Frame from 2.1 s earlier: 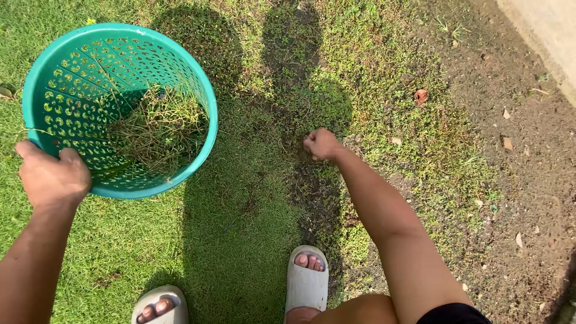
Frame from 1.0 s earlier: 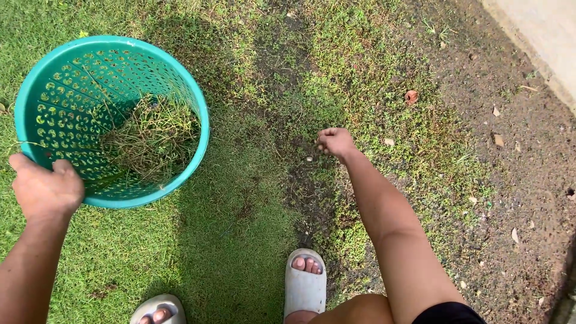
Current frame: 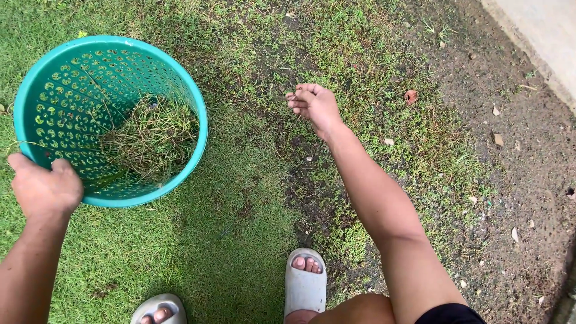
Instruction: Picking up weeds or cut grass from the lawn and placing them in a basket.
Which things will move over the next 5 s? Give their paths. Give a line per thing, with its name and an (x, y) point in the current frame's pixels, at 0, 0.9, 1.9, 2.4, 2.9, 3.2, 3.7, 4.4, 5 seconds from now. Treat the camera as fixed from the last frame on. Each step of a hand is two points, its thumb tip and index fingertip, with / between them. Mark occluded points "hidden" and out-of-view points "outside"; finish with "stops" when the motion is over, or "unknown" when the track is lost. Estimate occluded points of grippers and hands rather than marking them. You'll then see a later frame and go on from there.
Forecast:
teal perforated plastic basket: (111, 121) (104, 121) (99, 126) (87, 101) (60, 60) (79, 53) (109, 73) (99, 77) (89, 83)
small leafy weed sprig: hidden hidden hidden hidden hidden hidden hidden (174, 2) (184, 32)
left hand: (57, 167)/(35, 166) (53, 171)/(34, 168) (65, 184)/(28, 196) (8, 147)/outside outside outside (5, 78)/outside (6, 93)/outside outside
right hand: (300, 90)/(296, 89) (274, 102)/(280, 89) (229, 136)/(233, 125) (243, 137)/(240, 135) (237, 127)/(238, 130) (240, 131)/(235, 135) (238, 152)/(244, 154) outside/(184, 2) (240, 45)/(239, 49)

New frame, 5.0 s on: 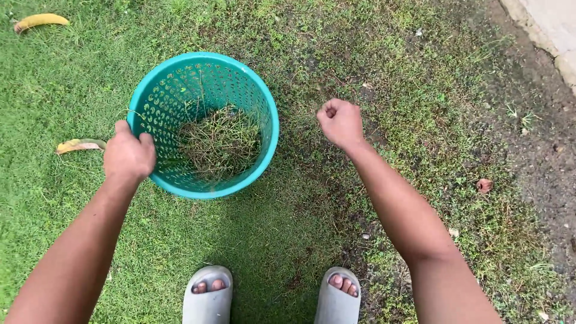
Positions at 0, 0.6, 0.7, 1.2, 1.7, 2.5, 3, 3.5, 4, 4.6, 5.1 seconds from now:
teal perforated plastic basket: (203, 125) (207, 127) (208, 127) (207, 127) (207, 127) (208, 128) (181, 111) (171, 116) stops
small leafy weed sprig: (286, 101) (284, 116) (284, 118) (302, 111) (282, 113) (266, 93) hidden hidden hidden hidden hidden
left hand: (145, 136)/(129, 134) (148, 136)/(136, 135) (149, 136)/(135, 136) (149, 136)/(136, 136) (151, 137)/(137, 137) (152, 138)/(138, 138) (123, 133)/(116, 130) (118, 141)/(106, 142) stops
right hand: (321, 112)/(320, 114) (309, 116)/(310, 119) (295, 119)/(295, 122) (302, 111)/(303, 116) (286, 108)/(286, 111) (275, 91)/(272, 86) (293, 149)/(293, 145) (272, 174)/(268, 171) (270, 158)/(272, 160) (270, 152)/(268, 156) (270, 161)/(271, 164)

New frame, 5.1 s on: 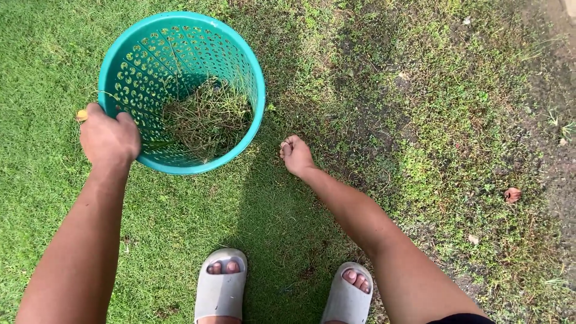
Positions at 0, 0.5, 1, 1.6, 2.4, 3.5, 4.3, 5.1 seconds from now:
right hand: (283, 143)/(283, 147) (325, 106)/(322, 107) (277, 74)/(279, 66) (292, 145)/(292, 131) (293, 132)/(298, 137) (318, 108)/(315, 103) (292, 152)/(284, 150) (283, 147)/(285, 146)

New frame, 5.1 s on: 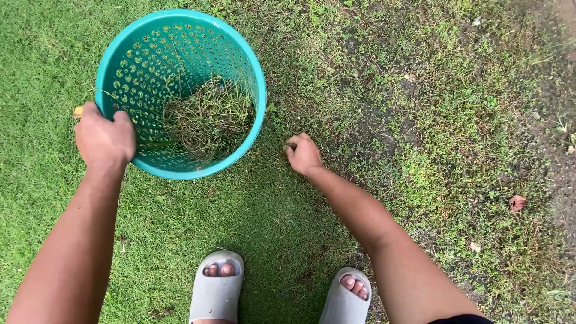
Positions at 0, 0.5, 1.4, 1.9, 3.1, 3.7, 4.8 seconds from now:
right hand: (285, 149)/(288, 148) (286, 155)/(285, 153) (307, 141)/(303, 142) (313, 150)/(310, 151) (338, 141)/(335, 133) (328, 152)/(327, 151) (329, 140)/(329, 142)

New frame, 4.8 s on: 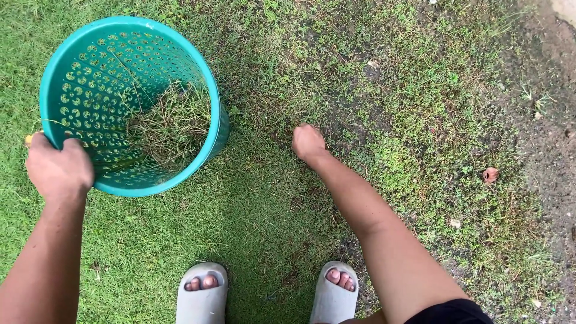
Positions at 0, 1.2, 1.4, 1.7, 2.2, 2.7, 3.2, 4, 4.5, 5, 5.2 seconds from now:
teal perforated plastic basket: (131, 106) (146, 103) (143, 106) (148, 107) (149, 108) (149, 108) (144, 106) (146, 106) (144, 108) (156, 109) (154, 109)
thin wispy grass strand: hidden (206, 89) (251, 71) hidden hidden hidden hidden hidden hidden hidden hidden
left hand: (67, 144)/(66, 147) (79, 137)/(72, 136) (77, 143)/(75, 144) (79, 140)/(80, 137) (77, 137)/(80, 133) (78, 137)/(81, 134) (75, 132)/(76, 138) (78, 133)/(76, 138) (79, 137)/(69, 136) (91, 140)/(80, 140) (88, 140)/(79, 140)
right hand: (300, 137)/(301, 139) (223, 93)/(224, 80) (268, 71)/(270, 66) (311, 132)/(305, 130) (313, 107)/(312, 88) (298, 121)/(297, 121) (310, 122)/(304, 127) (308, 144)/(303, 147) (307, 132)/(309, 135) (313, 171)/(315, 173) (311, 150)/(308, 149)

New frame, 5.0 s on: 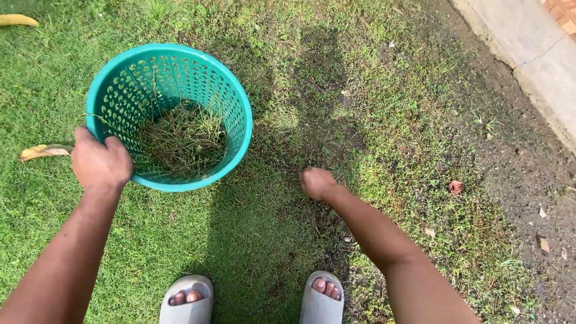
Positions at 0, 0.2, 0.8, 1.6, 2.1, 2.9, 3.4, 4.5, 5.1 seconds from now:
right hand: (304, 182)/(306, 184) (303, 161)/(300, 161) (310, 182)/(305, 189) (310, 169)/(308, 167) (310, 130)/(311, 131) (287, 168)/(288, 161) (273, 180)/(276, 163) (276, 153)/(279, 156) (269, 152)/(265, 154)

